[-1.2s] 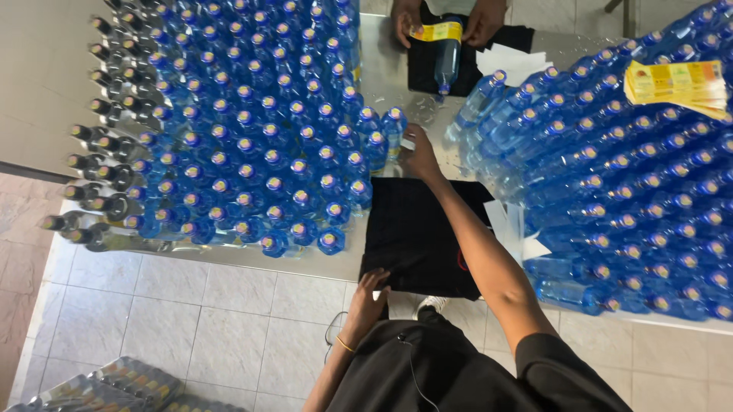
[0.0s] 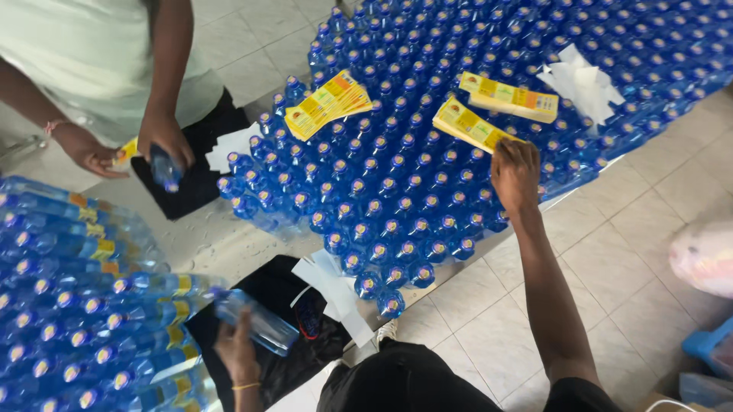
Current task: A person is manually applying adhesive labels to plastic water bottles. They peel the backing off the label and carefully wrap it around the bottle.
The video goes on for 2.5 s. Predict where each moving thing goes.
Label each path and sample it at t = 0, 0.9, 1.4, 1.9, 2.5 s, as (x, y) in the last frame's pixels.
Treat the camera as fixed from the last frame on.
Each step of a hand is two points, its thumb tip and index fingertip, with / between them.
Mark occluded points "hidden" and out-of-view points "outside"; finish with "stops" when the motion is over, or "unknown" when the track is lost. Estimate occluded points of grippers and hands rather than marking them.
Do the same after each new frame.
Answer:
unlabeled blue water bottle: (259, 323) (218, 383) stops
yellow adhesive label with white backing: (478, 129) (283, 318) (242, 371) (253, 399) (253, 403)
left hand: (246, 315)/(242, 313) (248, 339)/(250, 322) (206, 385)/(210, 375) (237, 382)/(224, 370) (267, 404)/(256, 389)
right hand: (496, 157)/(499, 146) (322, 327)/(325, 312) (276, 370)/(281, 340) (268, 375)/(271, 361) (272, 385)/(276, 381)

